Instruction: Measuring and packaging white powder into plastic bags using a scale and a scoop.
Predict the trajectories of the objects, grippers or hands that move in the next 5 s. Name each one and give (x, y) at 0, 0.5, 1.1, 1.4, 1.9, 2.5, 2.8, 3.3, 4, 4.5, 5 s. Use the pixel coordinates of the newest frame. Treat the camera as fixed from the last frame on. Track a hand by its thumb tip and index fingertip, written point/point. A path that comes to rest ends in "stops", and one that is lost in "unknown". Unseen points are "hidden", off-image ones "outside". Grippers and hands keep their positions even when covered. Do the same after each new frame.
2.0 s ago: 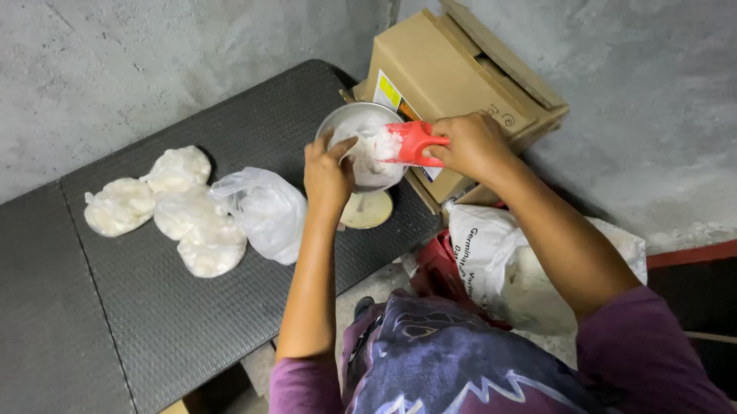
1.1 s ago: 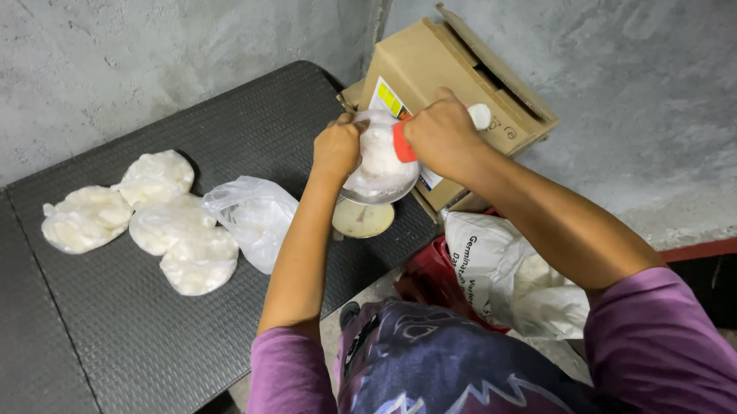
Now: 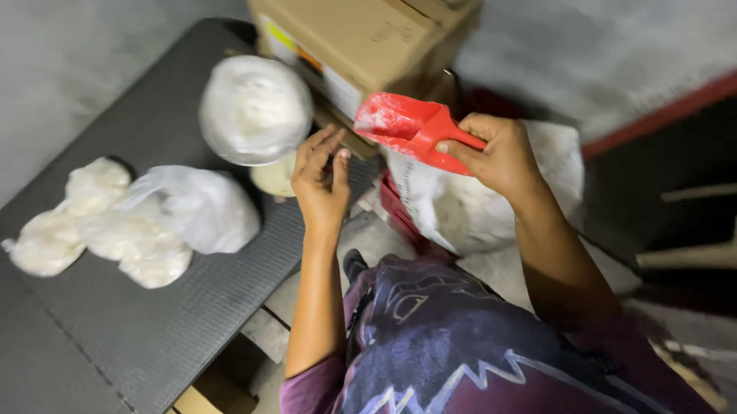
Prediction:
red plastic scoop: (412, 130) (537, 182) (513, 164) (507, 157) (543, 152) (497, 192) (496, 192) (527, 202) (402, 136) (289, 104) (254, 105)
left hand: (343, 150)/(341, 135) (461, 199)/(467, 181) (458, 218)/(464, 185) (470, 216)/(474, 189) (458, 190)/(466, 180) (465, 212)/(466, 195) (465, 215)/(467, 200) (446, 201)/(448, 188) (300, 188)/(291, 169) (250, 164)/(241, 143) (245, 154)/(229, 126)
right hand: (442, 146)/(457, 141) (561, 196)/(571, 183) (528, 170)/(527, 175) (509, 175)/(510, 171) (556, 166)/(558, 167) (511, 196)/(509, 197) (507, 202)/(511, 195) (562, 213)/(569, 202) (440, 139)/(444, 130) (314, 107)/(322, 89) (270, 98)/(270, 94)

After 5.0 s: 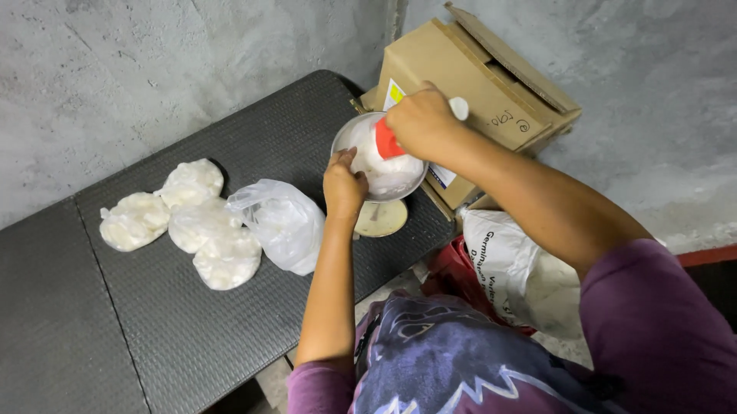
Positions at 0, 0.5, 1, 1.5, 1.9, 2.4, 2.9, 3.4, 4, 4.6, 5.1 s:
red plastic scoop: (388, 138) (382, 145) (398, 133) (402, 132) (415, 131) (482, 159) (615, 257) (568, 275) (540, 264) (603, 290) (595, 258)
left hand: (357, 175)/(354, 148) (360, 173)/(353, 144) (370, 173)/(361, 142) (369, 171)/(362, 139) (363, 161)/(355, 139) (426, 181)/(421, 162) (512, 238)/(512, 217) (542, 288)/(548, 248) (542, 289)/(549, 251) (534, 280)/(537, 250) (509, 251)/(510, 221)
right hand: (405, 137)/(405, 133) (402, 144)/(403, 140) (414, 128)/(420, 136) (419, 133)/(423, 140) (427, 148)/(436, 140) (505, 179)/(512, 180) (657, 283)/(668, 278) (575, 286)/(581, 275) (547, 273)/(551, 263) (629, 309)/(635, 296) (636, 276)/(643, 265)

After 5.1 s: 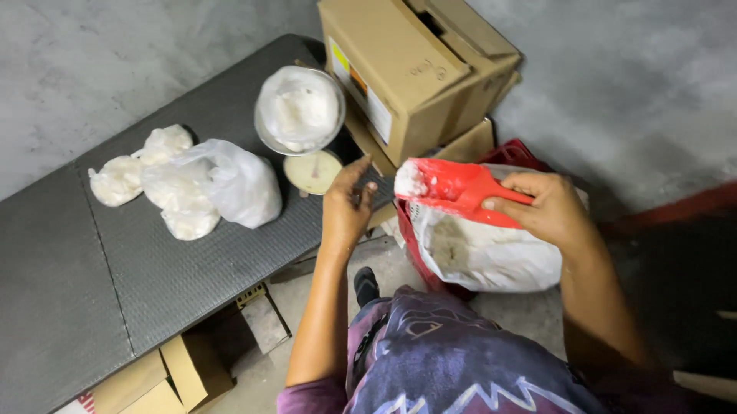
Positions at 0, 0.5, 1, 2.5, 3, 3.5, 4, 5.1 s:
red plastic scoop: (456, 190) (357, 129) (304, 90) (466, 169) (524, 215) (501, 231) (528, 208) (506, 220)
left hand: (373, 186)/(368, 158) (281, 151)/(271, 125) (286, 140)/(272, 113) (412, 190)/(413, 167) (441, 228)/(448, 205) (445, 245)/(439, 206) (523, 292)/(521, 241) (451, 237)/(447, 213)
right hand: (489, 204)/(499, 194) (381, 137)/(389, 135) (319, 96)/(319, 90) (487, 189)/(500, 191) (541, 229)/(551, 215) (512, 227)/(515, 230) (544, 205)/(538, 206) (519, 224)/(517, 224)

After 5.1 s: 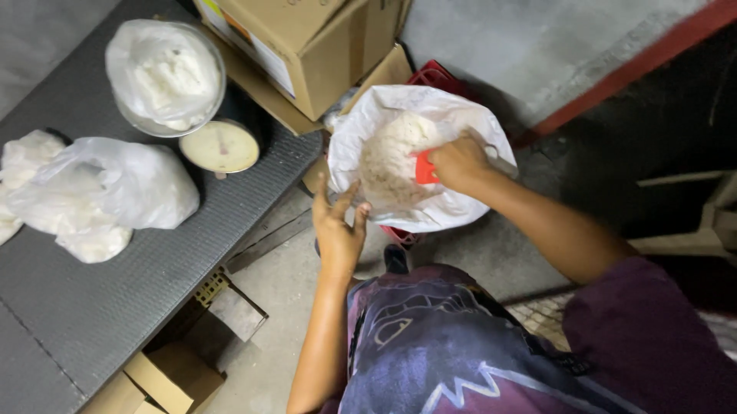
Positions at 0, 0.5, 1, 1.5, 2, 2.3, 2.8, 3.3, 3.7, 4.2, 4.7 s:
red plastic scoop: (427, 167) (412, 158) (400, 175) (394, 177) (410, 172) (331, 145) (196, 89) (143, 83) (124, 59) (173, 72) (304, 98)
left hand: (368, 206)/(356, 182) (360, 215)/(347, 187) (360, 217)/(347, 191) (357, 217)/(344, 191) (301, 194)/(287, 171) (237, 182)/(213, 155) (130, 148)/(103, 122) (159, 136)/(130, 112) (139, 130)/(109, 106) (118, 130)/(84, 101) (248, 133)/(234, 104)
right hand: (440, 168)/(439, 168) (420, 166)/(424, 158) (409, 182)/(416, 172) (404, 184)/(414, 174) (438, 180)/(450, 172) (365, 149)/(372, 147) (223, 94)/(235, 79) (158, 79)/(167, 82) (144, 58)/(154, 63) (204, 87)/(217, 79) (332, 119)/(352, 123)

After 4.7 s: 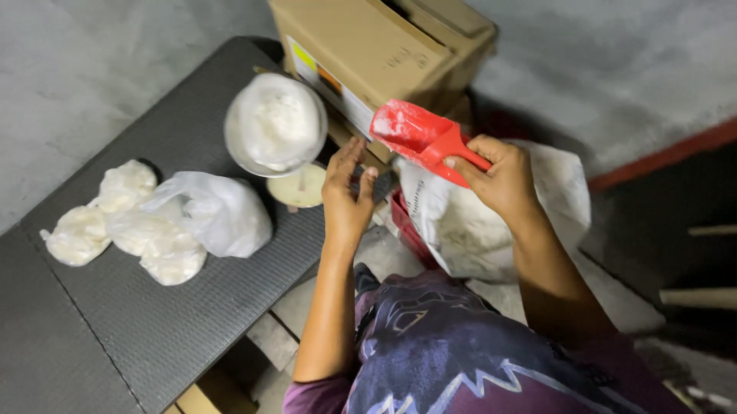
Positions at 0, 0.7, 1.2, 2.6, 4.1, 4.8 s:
red plastic scoop: (423, 139) (511, 194) (472, 185) (505, 208) (292, 109) (285, 102)
left hand: (371, 170)/(362, 143) (448, 220)/(447, 194) (445, 216)/(440, 195) (446, 213)/(439, 191) (268, 156)/(257, 142) (264, 153)/(243, 124)
right hand: (449, 160)/(467, 164) (523, 205)/(535, 199) (487, 193)/(487, 196) (528, 219)/(531, 201) (307, 115)/(303, 92) (302, 102)/(299, 100)

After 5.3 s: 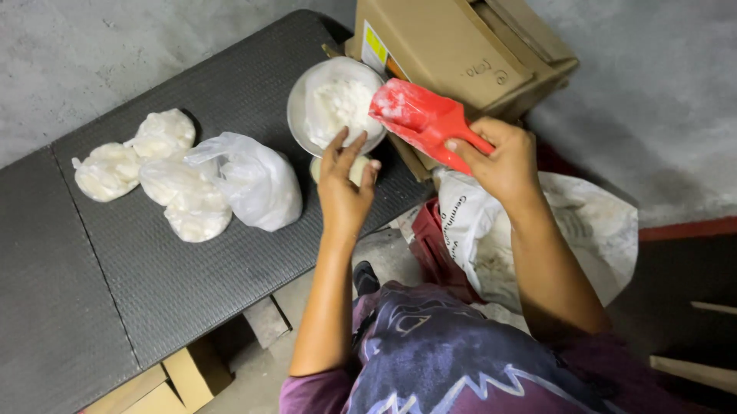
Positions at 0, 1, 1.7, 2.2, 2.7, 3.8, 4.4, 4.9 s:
red plastic scoop: (425, 122) (560, 245) (540, 237) (519, 238) (551, 239) (493, 222) (477, 203) (506, 222)
left hand: (374, 164)/(363, 134) (497, 247)/(497, 217) (493, 257)/(492, 229) (497, 263)/(505, 232) (505, 230)/(521, 207) (484, 196)/(511, 190) (491, 192)/(515, 182) (491, 188)/(522, 170)
right hand: (451, 143)/(465, 143) (578, 259)/(588, 248) (557, 245)/(551, 237) (526, 247)/(529, 241) (566, 254)/(575, 248) (491, 233)/(498, 232) (473, 213)/(482, 215) (502, 237)/(514, 236)

